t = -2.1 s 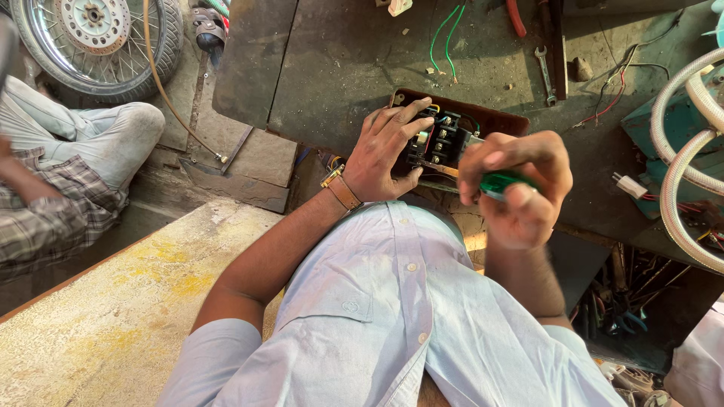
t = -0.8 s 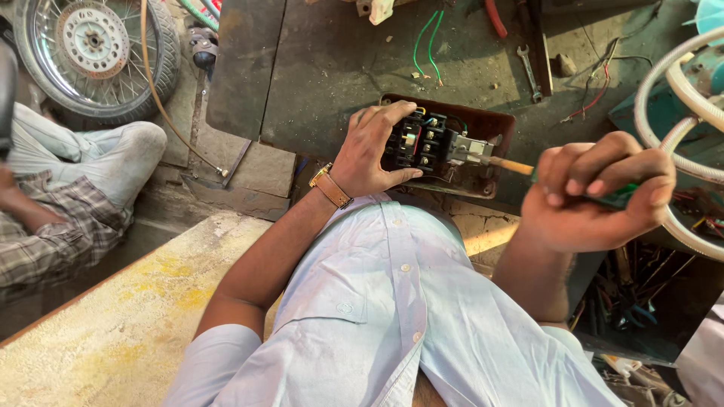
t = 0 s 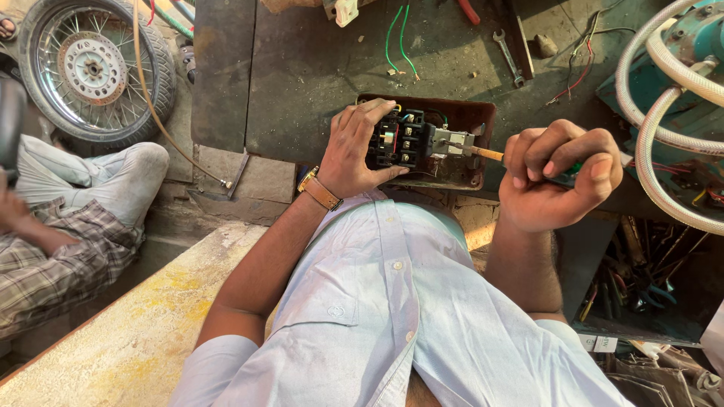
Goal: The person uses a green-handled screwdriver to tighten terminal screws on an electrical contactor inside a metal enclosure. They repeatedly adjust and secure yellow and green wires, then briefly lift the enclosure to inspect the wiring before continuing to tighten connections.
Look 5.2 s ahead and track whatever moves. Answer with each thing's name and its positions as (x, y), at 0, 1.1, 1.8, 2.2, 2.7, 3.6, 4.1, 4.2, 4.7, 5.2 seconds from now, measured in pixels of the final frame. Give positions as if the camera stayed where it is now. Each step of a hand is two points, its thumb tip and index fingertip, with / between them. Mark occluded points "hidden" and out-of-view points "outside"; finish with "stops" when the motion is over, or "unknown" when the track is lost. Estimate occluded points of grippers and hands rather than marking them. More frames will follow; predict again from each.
green-handled screwdriver: (515, 159) (483, 170) (491, 172) (493, 172) (496, 155) (488, 159) (485, 163) (486, 163) (485, 154) (496, 151)
left hand: (408, 173)/(390, 104) (419, 166)/(391, 101) (414, 164)/(392, 102) (415, 164)/(393, 103) (415, 166)/(395, 104) (416, 171)/(414, 138) stops
right hand: (611, 160)/(557, 165) (586, 159)/(537, 181) (592, 176)/(553, 167) (593, 176)/(560, 171) (560, 162)/(590, 115) (536, 186)/(554, 145) (524, 177)/(544, 143) (529, 176)/(544, 136) (508, 171)/(552, 131) (508, 156)/(569, 141)

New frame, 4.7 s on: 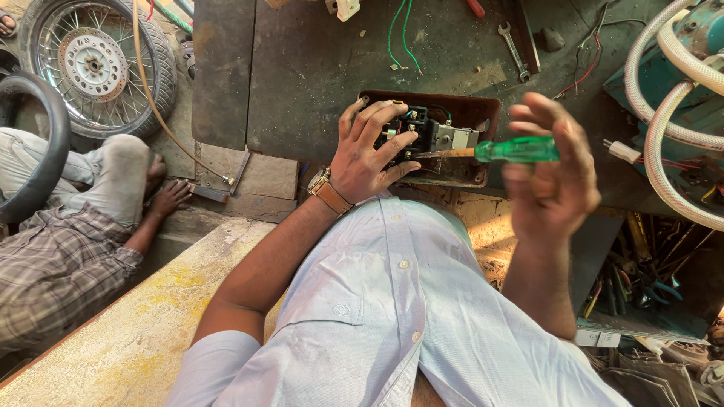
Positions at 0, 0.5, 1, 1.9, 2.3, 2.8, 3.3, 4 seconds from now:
green-handled screwdriver: (490, 151) (500, 148) (495, 154) (500, 143) (501, 137) (501, 135) (506, 125) (512, 119)
left hand: (419, 168)/(413, 136) (420, 167)/(415, 136) (420, 168)/(414, 139) (420, 166)/(416, 116) (421, 163)/(417, 121) (420, 164)/(413, 125) (419, 162)/(406, 123) (420, 162)/(409, 107)
right hand: (513, 169)/(559, 128) (513, 152)/(576, 138) (497, 154)/(566, 141) (507, 142)/(582, 118) (507, 139)/(574, 122) (512, 143)/(586, 113) (567, 148)/(601, 101) (534, 121)/(603, 97)

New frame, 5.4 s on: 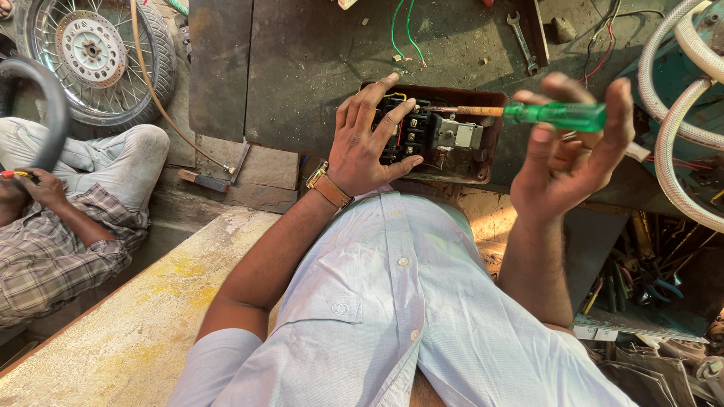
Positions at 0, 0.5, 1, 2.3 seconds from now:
green-handled screwdriver: (516, 112) (517, 112) (527, 115) (547, 74)
brown metal enclosure with contactor: (434, 132) (434, 133) (433, 131) (424, 122)
left hand: (423, 158)/(411, 101) (423, 159)/(411, 101) (405, 147)/(377, 84) (356, 128)/(348, 90)
right hand: (547, 126)/(616, 92) (587, 123)/(618, 89) (559, 124)/(609, 107) (570, 61)/(579, 45)

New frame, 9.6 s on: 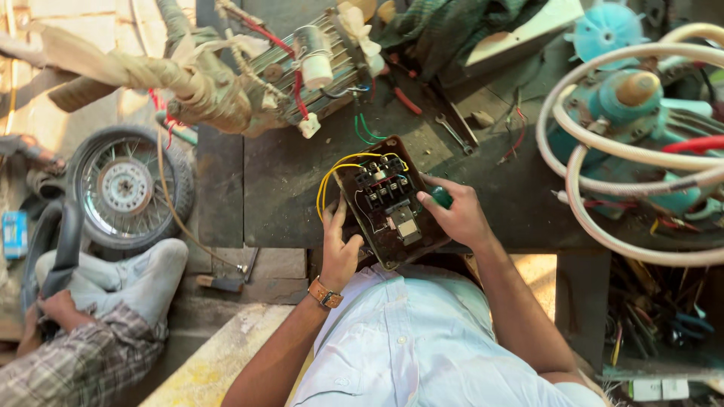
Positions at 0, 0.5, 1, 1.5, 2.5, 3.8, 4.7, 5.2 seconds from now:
green-handled screwdriver: (441, 197) (475, 192) (486, 159) (488, 180) (377, 180) (395, 179) stops
brown metal enclosure with contactor: (391, 201) (419, 186) (442, 136) (446, 132) (452, 133) stops
left hand: (358, 236)/(347, 188) (384, 207)/(379, 148) (403, 154)/(402, 86) (370, 167)/(366, 136) (390, 192)/(389, 190) (407, 185)/(401, 158) stops
right hand: (417, 192)/(420, 170) (452, 184)/(453, 162) (467, 146)/(476, 115) (472, 167)/(483, 145) (471, 168)/(486, 142) (439, 138)/(449, 108) (460, 134)/(469, 108) (458, 130)/(466, 106)

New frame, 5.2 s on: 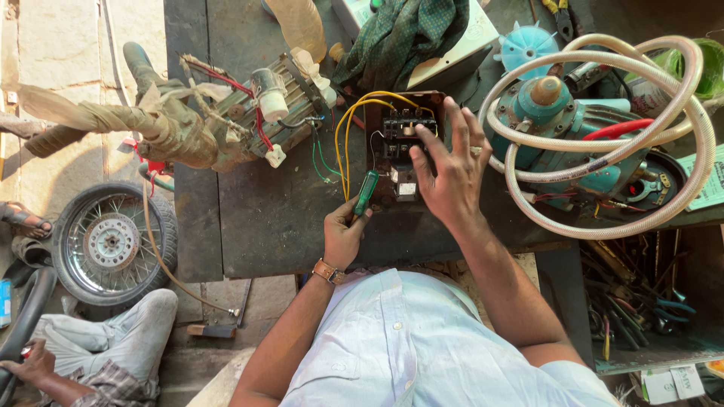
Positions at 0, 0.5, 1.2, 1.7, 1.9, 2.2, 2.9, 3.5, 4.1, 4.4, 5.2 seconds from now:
green-handled screwdriver: (364, 198) (364, 198) (365, 198) (364, 199) (364, 199) (362, 198) (348, 198) (330, 202) (345, 213) (349, 209) (351, 217)
brown metal enclosure with contactor: (404, 148) (404, 148) (404, 148) (404, 148) (404, 148) (404, 148) (403, 151) (395, 179) (405, 202) stops
left hand: (376, 202)/(371, 182) (376, 202)/(371, 182) (376, 203)/(371, 181) (376, 202)/(370, 182) (376, 202)/(370, 181) (376, 201)/(369, 181) (349, 206)/(347, 195) (352, 202)/(350, 195) (362, 214)/(362, 207) (361, 214)/(363, 215) (362, 222)/(360, 213)
right hand: (411, 146)/(416, 125) (394, 150)/(398, 125) (406, 149)/(418, 125) (415, 151)/(427, 128) (445, 155)/(451, 130) (445, 159)/(451, 130) (440, 137)/(433, 115) (428, 150)/(419, 138) (419, 168)/(415, 157) (412, 176)/(403, 161) (396, 185)/(392, 170)

